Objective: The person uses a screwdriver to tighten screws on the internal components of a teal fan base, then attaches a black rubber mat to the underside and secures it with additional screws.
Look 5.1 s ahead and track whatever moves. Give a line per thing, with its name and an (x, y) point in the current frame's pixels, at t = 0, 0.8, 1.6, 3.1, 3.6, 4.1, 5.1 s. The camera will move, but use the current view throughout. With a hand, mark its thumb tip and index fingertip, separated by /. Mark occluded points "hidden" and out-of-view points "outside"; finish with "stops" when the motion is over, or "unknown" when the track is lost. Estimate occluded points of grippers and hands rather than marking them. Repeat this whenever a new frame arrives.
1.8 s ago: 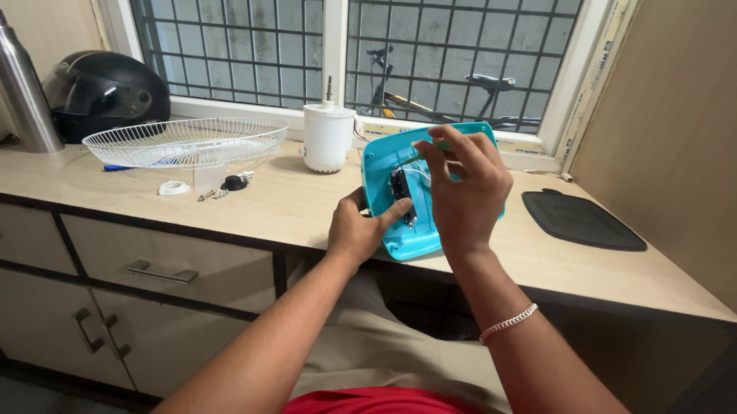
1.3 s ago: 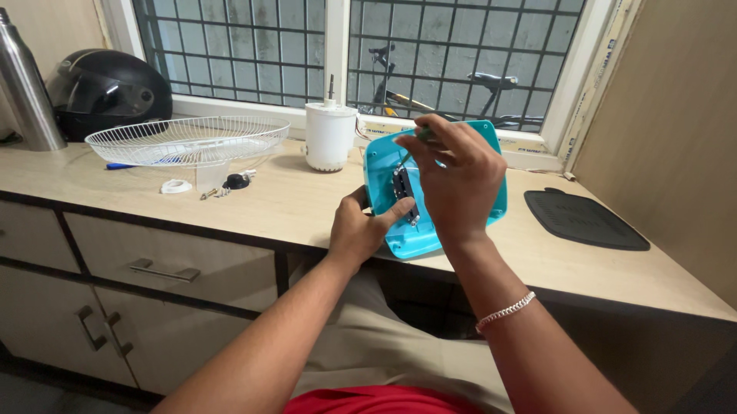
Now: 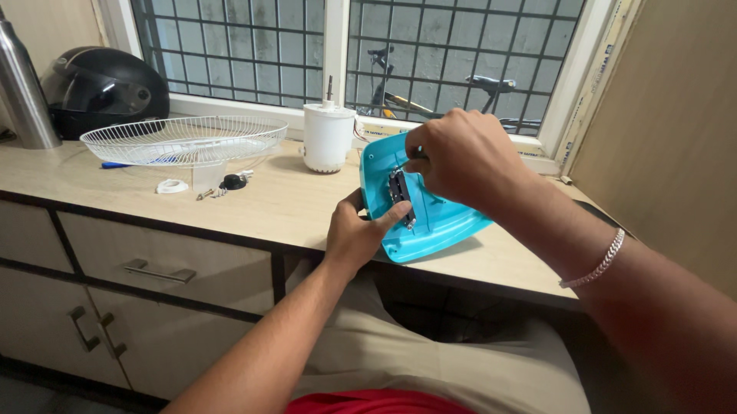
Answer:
right hand: (414, 171)/(420, 161) (404, 161)/(411, 161) (409, 159)/(416, 151) (411, 170)/(419, 160) (401, 152)/(409, 158) (397, 177)/(423, 169) (398, 162)/(416, 164)

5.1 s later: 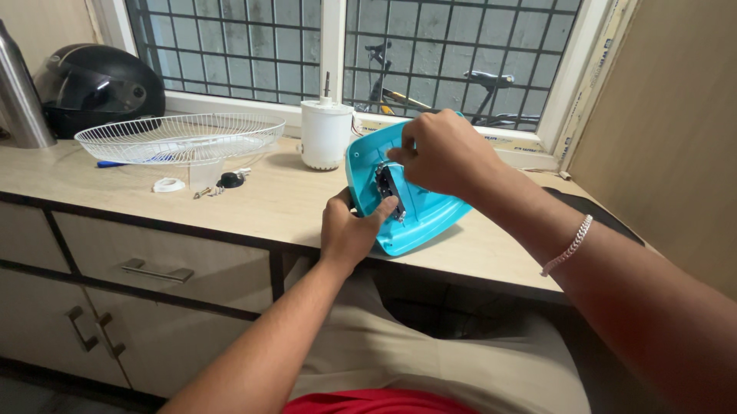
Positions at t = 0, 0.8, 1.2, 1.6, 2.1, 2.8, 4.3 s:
green-handled screwdriver: (407, 148) (407, 148) (412, 149) (425, 147) (429, 158) (444, 173) (439, 203)
left hand: (393, 201)/(385, 199) (396, 201)/(389, 200) (397, 202)/(387, 198) (399, 202)/(382, 200) (401, 202)/(384, 207) (397, 198)/(380, 196) (377, 192)/(371, 195)
right hand: (393, 157)/(411, 159) (409, 159)/(403, 151) (414, 160)/(409, 149) (422, 156)/(424, 148) (414, 166)/(415, 155) (425, 177)/(435, 175) (428, 201)/(427, 204)

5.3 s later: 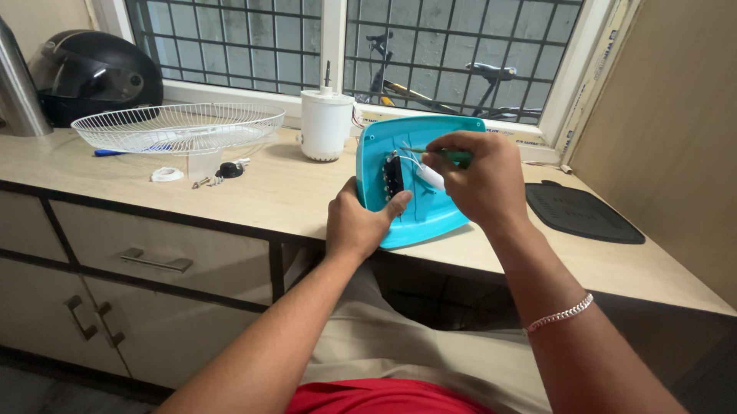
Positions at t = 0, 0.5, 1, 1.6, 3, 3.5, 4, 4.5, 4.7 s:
green-handled screwdriver: (447, 155) (435, 155) (423, 143) (420, 145) (413, 134) (419, 139) (407, 148) (418, 142) (406, 145)
right hand: (425, 158)/(431, 147) (416, 160)/(419, 147) (409, 142)/(418, 145) (408, 148)/(410, 141) (394, 146)/(408, 131) (397, 139)/(417, 149) (414, 150)/(410, 151) (406, 143)/(419, 149) (404, 136)/(417, 143)

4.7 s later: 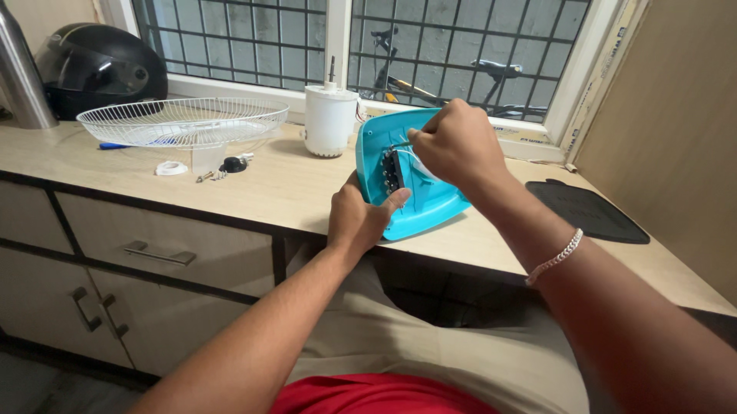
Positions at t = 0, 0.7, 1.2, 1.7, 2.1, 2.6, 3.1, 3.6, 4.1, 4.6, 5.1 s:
teal plastic fan base: (417, 174) (427, 171) (427, 172) (423, 169) (421, 165) (421, 158) (418, 160) (419, 160) (420, 161) (369, 144) (369, 144)
green-handled screwdriver: (412, 140) (443, 148) (429, 146) (545, 172) (539, 193) (519, 190) (521, 185) (568, 171) (702, 182) (542, 211) (547, 183)
black vented base cover: (587, 212) (587, 212) (587, 212) (587, 212) (583, 220) (557, 223) (562, 222) (562, 171) (592, 142) (447, 151) (433, 173)
left hand: (406, 194)/(389, 186) (387, 194)/(377, 183) (388, 190)/(375, 186) (382, 190)/(371, 185) (381, 183)/(366, 187) (372, 185)/(346, 163) (368, 164)/(343, 165) (371, 171)/(349, 172) (367, 164)/(340, 160) (406, 198)/(406, 184) (383, 148)/(368, 131)
right hand: (411, 131)/(423, 138) (390, 182)/(427, 169) (390, 178)/(421, 168) (505, 195)/(542, 187) (520, 222)/(540, 212) (488, 220)/(520, 210) (514, 209)/(526, 200) (570, 187)/(573, 182) (662, 179)/(673, 172) (517, 197)/(518, 201) (508, 162)/(519, 175)

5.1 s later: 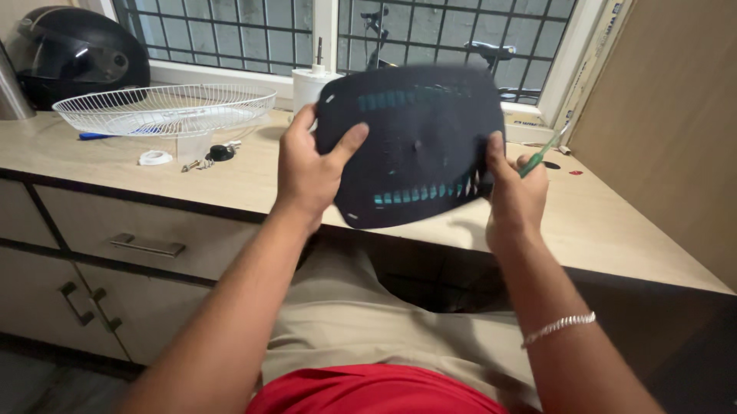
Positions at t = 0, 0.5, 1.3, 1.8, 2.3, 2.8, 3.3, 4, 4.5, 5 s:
teal plastic fan base: (351, 123) (351, 123) (407, 145) (403, 147) (401, 148) (403, 149) stops
green-handled screwdriver: (536, 160) (514, 122) (499, 153) (492, 154) (490, 154) (503, 149) (508, 152) (497, 157) stops
black vented base cover: (411, 146) (423, 131) (423, 148) (408, 149) (406, 151) (410, 151) (412, 149) (408, 148) (414, 149) (415, 149)
left hand: (367, 128)/(351, 111) (393, 109)/(361, 87) (394, 141)/(363, 95) (368, 129)/(332, 106) (367, 130)/(342, 121) (369, 132)/(351, 133) (376, 138)/(353, 132) (373, 137)/(362, 147) (350, 127)/(361, 130) (351, 133)/(368, 129)
right hand: (497, 139)/(508, 153) (466, 123)/(497, 124) (464, 151)/(478, 154) (455, 152)/(474, 151) (454, 147)/(472, 155) (472, 152)/(486, 151) (476, 154)/(492, 157) (467, 154)/(469, 154) (469, 152)/(468, 157) (475, 151)/(463, 160)

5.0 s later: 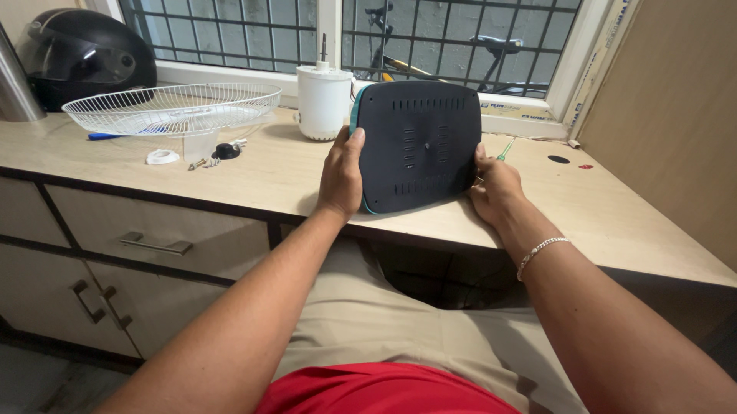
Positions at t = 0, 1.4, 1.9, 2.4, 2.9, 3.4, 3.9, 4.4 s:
green-handled screwdriver: (503, 155) (489, 171) (495, 152) (513, 138) (510, 107) (496, 156) (499, 157) (504, 154)
left hand: (356, 130)/(373, 126) (362, 126)/(364, 132) (361, 128)/(364, 135) (364, 125)/(366, 130) (380, 133)/(372, 139) (385, 146)/(365, 137) (395, 165)/(370, 135) (396, 156)/(370, 146)
right hand: (481, 147)/(469, 156) (474, 152)/(466, 155) (472, 138)/(462, 146) (497, 119)/(478, 126) (480, 97)/(468, 117) (456, 165)/(461, 164) (456, 167)/(459, 169) (461, 146)/(485, 170)

